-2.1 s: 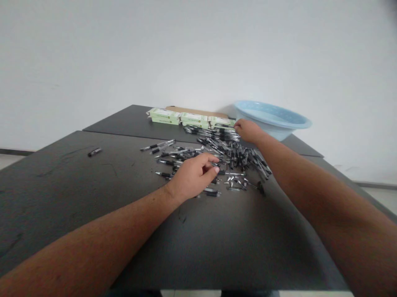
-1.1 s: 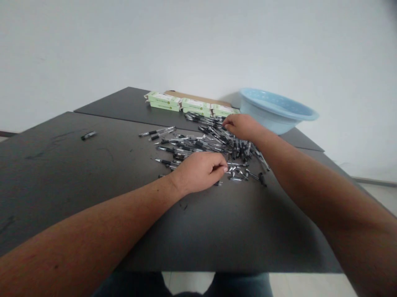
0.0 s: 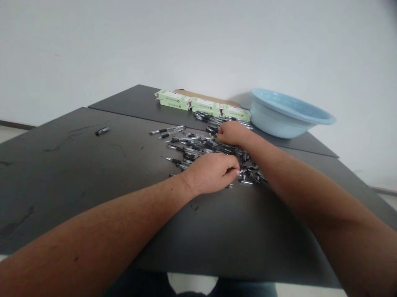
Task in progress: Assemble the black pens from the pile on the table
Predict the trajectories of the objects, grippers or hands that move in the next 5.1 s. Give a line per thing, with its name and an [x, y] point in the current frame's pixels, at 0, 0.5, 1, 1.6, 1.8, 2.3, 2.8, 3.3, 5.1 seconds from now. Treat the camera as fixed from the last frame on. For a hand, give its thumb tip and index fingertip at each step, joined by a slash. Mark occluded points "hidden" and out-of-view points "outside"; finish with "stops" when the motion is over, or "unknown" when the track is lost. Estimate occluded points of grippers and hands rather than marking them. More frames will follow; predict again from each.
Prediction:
clear pen cap: hidden hidden hidden hidden hidden hidden [252, 182] [245, 191] [262, 198]
left hand: [236, 171]/[236, 174] [237, 171]/[236, 174] [238, 172]/[237, 175] [237, 172]/[237, 175] [237, 172]/[237, 175] [237, 172]/[236, 175] [235, 169]/[235, 171] [236, 169]/[234, 170] [248, 176]/[253, 169]
right hand: [219, 138]/[220, 139] [221, 115]/[218, 119] [202, 136]/[202, 136] [203, 138]/[202, 138] [202, 138]/[203, 139] [226, 130]/[228, 132] [257, 185]/[254, 184] [254, 193]/[249, 191] [291, 175]/[255, 152]

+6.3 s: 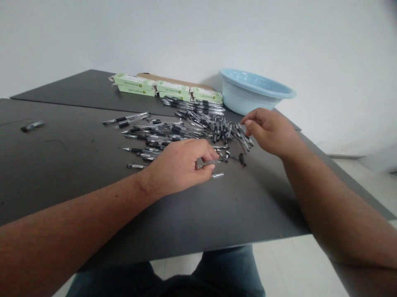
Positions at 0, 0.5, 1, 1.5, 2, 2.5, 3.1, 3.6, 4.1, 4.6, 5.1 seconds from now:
clear pen cap: [206, 163] [204, 162] [205, 162] [206, 161] [207, 159] [207, 150] [209, 151] [209, 151] [209, 149] [209, 147] [208, 145]
black pen cap clip: [241, 158] [241, 158] [242, 159] [245, 148] [228, 149] [216, 147] [213, 148] [212, 149] [213, 149] [212, 149] [211, 146]
left hand: [210, 166]/[210, 167] [206, 165]/[207, 165] [205, 165]/[206, 165] [205, 164]/[207, 164] [205, 161]/[210, 158] [208, 155]/[213, 154] [209, 156]/[208, 155] [211, 156]/[210, 155] [210, 156]/[212, 148] [211, 151]/[208, 145] [208, 150]/[206, 143]
right hand: [244, 124]/[241, 124] [248, 157]/[247, 155] [249, 168]/[245, 165] [252, 153]/[251, 149] [226, 152]/[224, 152] [218, 150]/[216, 151] [212, 151]/[212, 151] [213, 156]/[214, 151] [216, 152]/[214, 152] [211, 160]/[211, 150] [212, 150]/[217, 154]

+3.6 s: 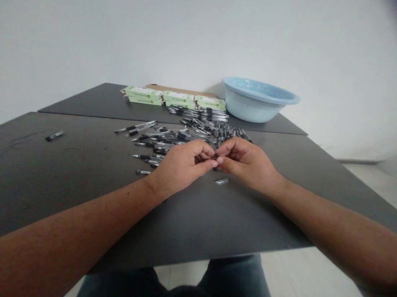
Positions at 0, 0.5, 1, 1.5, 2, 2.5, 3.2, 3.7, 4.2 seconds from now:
left hand: [215, 162]/[214, 161] [214, 162]/[216, 154] [215, 157]/[213, 152] [213, 156]/[210, 150] [215, 161]/[216, 151] [214, 160]/[219, 156] [216, 164]/[217, 158] [213, 162]/[212, 159] [216, 167]/[210, 161]
right hand: [217, 162]/[218, 157] [220, 159]/[219, 158] [216, 166]/[216, 156] [217, 157]/[221, 160] [221, 158]/[226, 162] [223, 162]/[226, 163] [222, 162]/[224, 164] [224, 163]/[221, 166] [225, 166]/[220, 168]

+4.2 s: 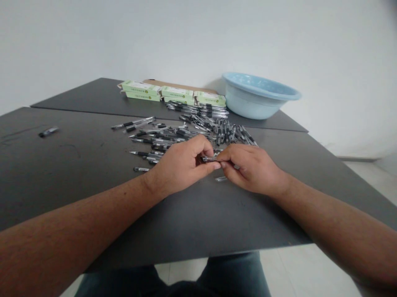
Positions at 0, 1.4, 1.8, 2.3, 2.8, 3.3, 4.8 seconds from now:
clear pen cap: [210, 159] [219, 156] stops
left hand: [216, 165]/[210, 159] [213, 162]/[215, 157] [213, 162]/[215, 158] [212, 159]/[217, 159] [211, 156]/[216, 158] [211, 156]/[218, 159] [214, 161]/[216, 159]
right hand: [225, 163]/[220, 165] [225, 161]/[228, 161] [226, 161]/[230, 163] [226, 161]/[230, 163] [226, 161]/[231, 164] [225, 162]/[229, 164] [224, 161]/[226, 164]

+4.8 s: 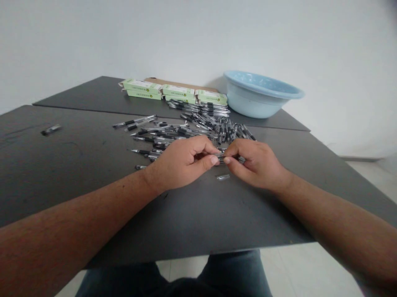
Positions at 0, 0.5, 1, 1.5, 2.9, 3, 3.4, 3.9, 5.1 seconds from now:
clear pen cap: [221, 155] [237, 145] [249, 147] hidden hidden hidden hidden hidden hidden
clear pen cap: [223, 177] [223, 177] [223, 177] [223, 177] [216, 159] stops
black pen cap clip: hidden hidden hidden [243, 152] [243, 152] [243, 152] [243, 152] [242, 152] [223, 154]
right hand: [226, 159]/[228, 162] [236, 145]/[239, 147] [256, 150]/[258, 153] [249, 150]/[250, 150] [218, 165]/[220, 166] [219, 164]/[220, 165] [250, 147]/[247, 147] [249, 158]/[248, 156] [226, 162]/[218, 152]

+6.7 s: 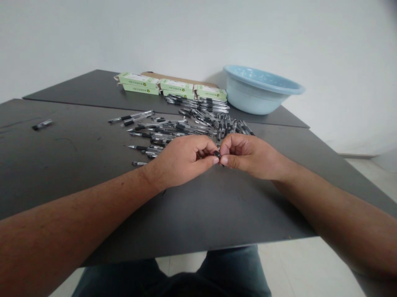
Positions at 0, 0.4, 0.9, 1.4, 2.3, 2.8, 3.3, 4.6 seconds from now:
clear pen cap: [214, 153] [214, 153] [216, 153] [216, 151] [219, 150] stops
left hand: [215, 159]/[215, 159] [214, 158]/[211, 160] [217, 158]/[213, 159] [218, 155]/[212, 158] [214, 152]/[215, 150] stops
right hand: [218, 163]/[224, 159] [220, 163]/[219, 151] [220, 161]/[219, 153] [219, 163]/[215, 151] [222, 155]/[217, 147] [222, 154]/[214, 144] stops

